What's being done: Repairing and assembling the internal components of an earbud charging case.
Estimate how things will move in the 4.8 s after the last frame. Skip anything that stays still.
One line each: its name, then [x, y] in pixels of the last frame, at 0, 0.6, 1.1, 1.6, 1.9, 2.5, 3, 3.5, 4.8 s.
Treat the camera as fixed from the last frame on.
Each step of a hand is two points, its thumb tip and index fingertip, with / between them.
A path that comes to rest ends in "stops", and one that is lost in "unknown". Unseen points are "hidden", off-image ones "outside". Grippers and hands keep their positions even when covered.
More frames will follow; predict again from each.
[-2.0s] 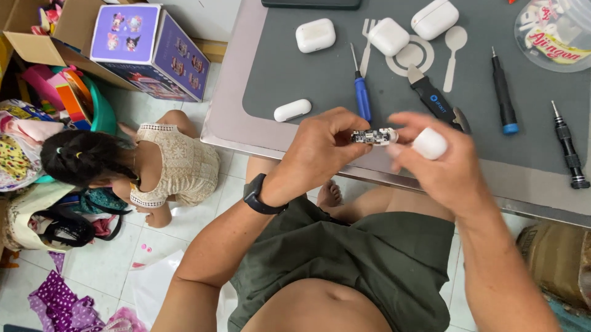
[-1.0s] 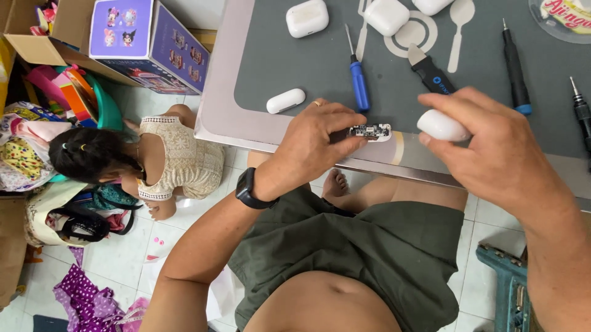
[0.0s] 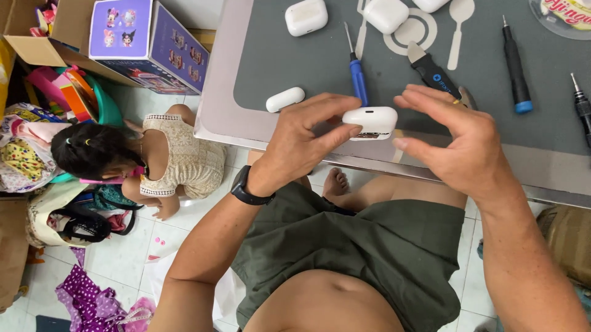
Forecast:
white charging case outer shell: [370, 120] [366, 113] [365, 109] [362, 105] [362, 106] [366, 123] [366, 124] [362, 130] [361, 130]
left hand: [355, 132]/[360, 106] [353, 125]/[358, 96] [350, 120]/[355, 96] [346, 118]/[349, 93] [344, 120]/[347, 95] [347, 137]/[358, 116] [346, 140]/[357, 119] [353, 144]/[366, 107] [344, 144]/[355, 120]
right hand: [401, 146]/[406, 97] [392, 135]/[394, 98] [398, 130]/[400, 85] [392, 139]/[394, 81] [390, 143]/[390, 88] [386, 141]/[386, 102] [386, 139]/[381, 108] [379, 138]/[374, 117] [380, 138]/[375, 121]

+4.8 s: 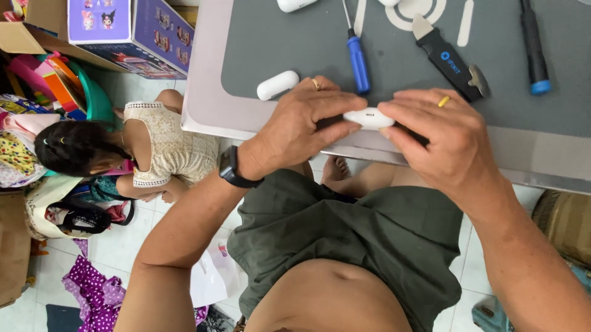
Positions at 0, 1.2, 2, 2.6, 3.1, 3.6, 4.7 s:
white charging case outer shell: [369, 117] [365, 127] [362, 130] [387, 83] [398, 100] [378, 112] [376, 117]
inner case assembly with circuit board: hidden hidden hidden [380, 73] [390, 95] hidden hidden
left hand: [350, 133]/[363, 106] [353, 133]/[363, 104] [348, 130]/[352, 114] [386, 126]/[375, 79] [373, 120]/[388, 87] [368, 102]/[378, 99] [369, 96]/[379, 103]
right hand: [390, 126]/[385, 107] [375, 132]/[369, 110] [372, 137]/[367, 119] [395, 94]/[383, 68] [390, 115]/[392, 83] [399, 104]/[386, 69] [385, 113]/[381, 84]

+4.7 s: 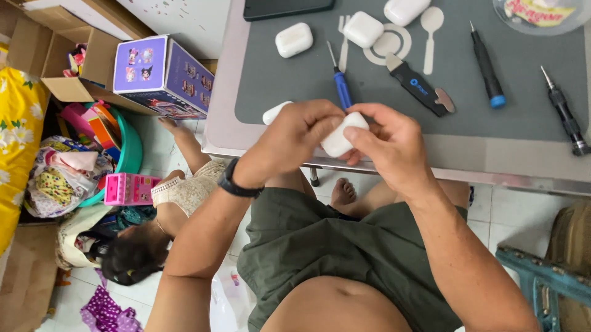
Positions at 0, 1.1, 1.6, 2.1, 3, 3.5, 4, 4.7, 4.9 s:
white charging case outer shell: [344, 136] [352, 137] [350, 142] [337, 143] stops
inner case assembly with circuit board: hidden [347, 126] [345, 132] [332, 134] hidden hidden hidden [332, 138] [333, 138]
white charging case lid: [276, 113] hidden [282, 116] [316, 122] [320, 125] [314, 127] [315, 128] [326, 127] [325, 126]
left hand: [335, 119]/[345, 124] [293, 97]/[297, 90] [272, 129]/[278, 105] [309, 141]/[309, 103] [320, 144]/[329, 113] [312, 142]/[319, 116] [313, 143]/[318, 105] [310, 137]/[321, 107] [309, 136]/[320, 115]
right hand: [352, 132]/[349, 109] [364, 135]/[352, 114] [361, 142]/[351, 118] [346, 143]/[336, 119] [339, 147]/[332, 121] [336, 150]/[330, 123] [338, 149]/[331, 123] [345, 147]/[334, 122] [345, 147]/[335, 121]

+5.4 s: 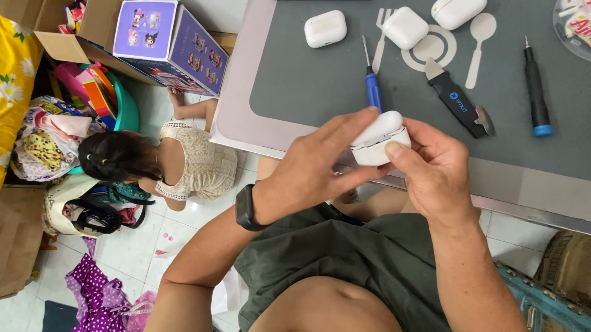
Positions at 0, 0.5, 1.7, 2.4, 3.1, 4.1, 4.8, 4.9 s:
white charging case outer shell: [381, 150] [385, 152] [386, 153] [382, 150] [350, 151] [361, 144] [376, 142] [375, 143]
inner case assembly with circuit board: hidden hidden hidden hidden [351, 150] [361, 140] hidden hidden
white charging case lid: [379, 127] [373, 130] [382, 129] [392, 127] [338, 155] [361, 123] [376, 129] [374, 130]
left hand: [373, 173]/[370, 112] [362, 154]/[372, 118] [378, 169]/[370, 130] [355, 168]/[329, 102] [362, 190]/[349, 113] [336, 131]/[343, 112] [368, 140]/[368, 118] [369, 139]/[367, 116]
right hand: [396, 152]/[390, 118] [390, 156]/[388, 121] [391, 154]/[392, 126] [373, 163]/[400, 149] [353, 173]/[363, 147] [360, 154]/[365, 131] [385, 140]/[378, 124] [384, 141]/[378, 124]

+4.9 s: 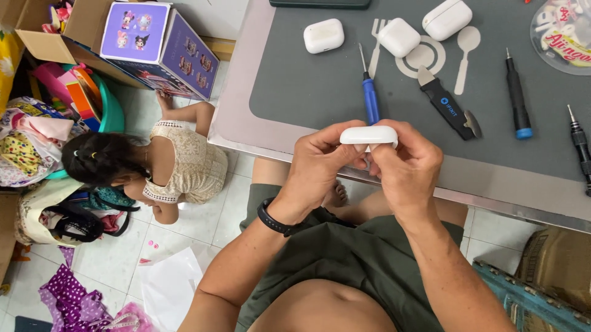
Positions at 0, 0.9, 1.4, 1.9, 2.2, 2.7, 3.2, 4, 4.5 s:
white charging case outer shell: [369, 147] [375, 134] [378, 136] [385, 135] [373, 134] [370, 135] [368, 137] [322, 111] [301, 100]
white charging case lid: [368, 135] [373, 115] [377, 123] [384, 119] [369, 117] [367, 127] [359, 123] [316, 97] [296, 87]
left hand: [364, 143]/[362, 122] [350, 130]/[361, 118] [346, 128]/[365, 123] [351, 140]/[365, 123] [346, 132]/[363, 118] [366, 150]/[352, 105] [361, 147]/[356, 107] [320, 121]/[318, 83] [301, 115]/[296, 88]
right hand: [378, 145]/[372, 129] [399, 124]/[379, 130] [382, 130]/[373, 124] [385, 130]/[384, 130] [370, 135]/[375, 125] [389, 112]/[371, 121] [384, 106]/[370, 137] unknown

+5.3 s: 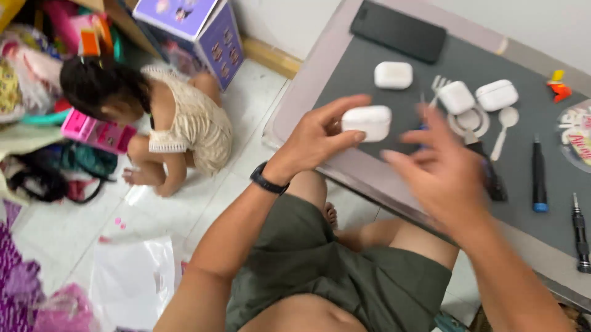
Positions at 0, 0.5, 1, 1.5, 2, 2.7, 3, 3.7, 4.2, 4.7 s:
white charging case outer shell: [368, 129] [344, 131] [353, 125] [354, 118] [356, 102] [359, 111] [361, 109] [360, 115] [359, 112] [363, 118]
white charging case lid: [367, 113] [344, 113] [350, 116] [347, 108] [339, 103] [341, 109] [342, 106] [345, 111] [343, 111] [348, 112]
left hand: [360, 138]/[365, 100] [327, 109]/[343, 99] [338, 121]/[348, 100] [339, 115]/[337, 96] [342, 126]/[334, 92] [339, 123]/[330, 97] [342, 118]/[334, 92] [339, 121]/[345, 105] [344, 127]/[342, 102] [346, 128]/[348, 108]
right hand: [390, 159]/[430, 107] [349, 146]/[348, 124] [353, 138]/[355, 118] [352, 128]/[351, 114] [360, 120]/[357, 94] [352, 121]/[353, 119] [353, 120]/[353, 118] [354, 124]/[352, 125] [352, 128]/[351, 125] [368, 110]/[355, 125]

